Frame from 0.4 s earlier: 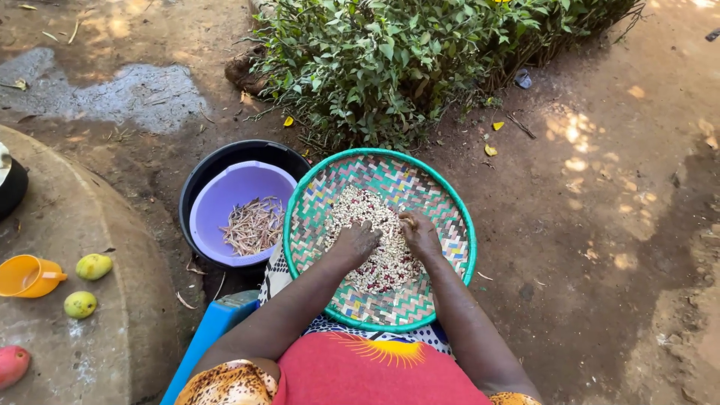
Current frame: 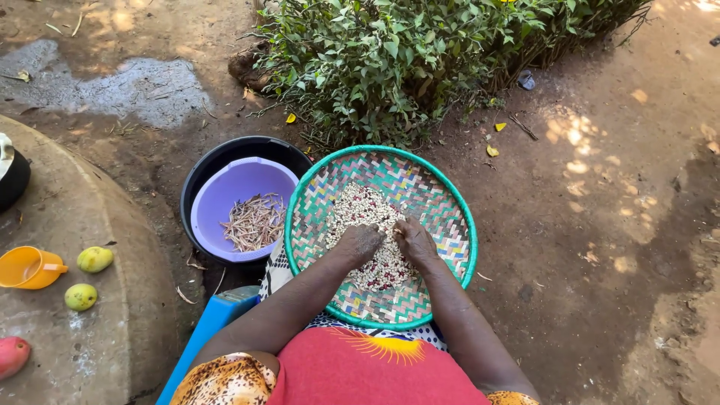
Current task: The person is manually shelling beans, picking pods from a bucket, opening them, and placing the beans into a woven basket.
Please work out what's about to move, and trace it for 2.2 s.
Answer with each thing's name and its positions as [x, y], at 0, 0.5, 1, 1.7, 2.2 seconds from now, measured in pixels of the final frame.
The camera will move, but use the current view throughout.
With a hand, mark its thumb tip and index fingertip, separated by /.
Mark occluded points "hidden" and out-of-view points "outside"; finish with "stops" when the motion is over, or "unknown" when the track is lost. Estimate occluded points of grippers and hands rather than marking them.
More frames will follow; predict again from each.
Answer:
left hand: [376, 245]/[376, 246] [379, 223]/[381, 224] [387, 210]/[400, 219] [344, 185]/[343, 195] [271, 183]/[252, 179]
right hand: [394, 234]/[394, 233] [400, 205]/[395, 219] [393, 211]/[383, 210] [419, 208]/[422, 205] [397, 226]/[394, 219]

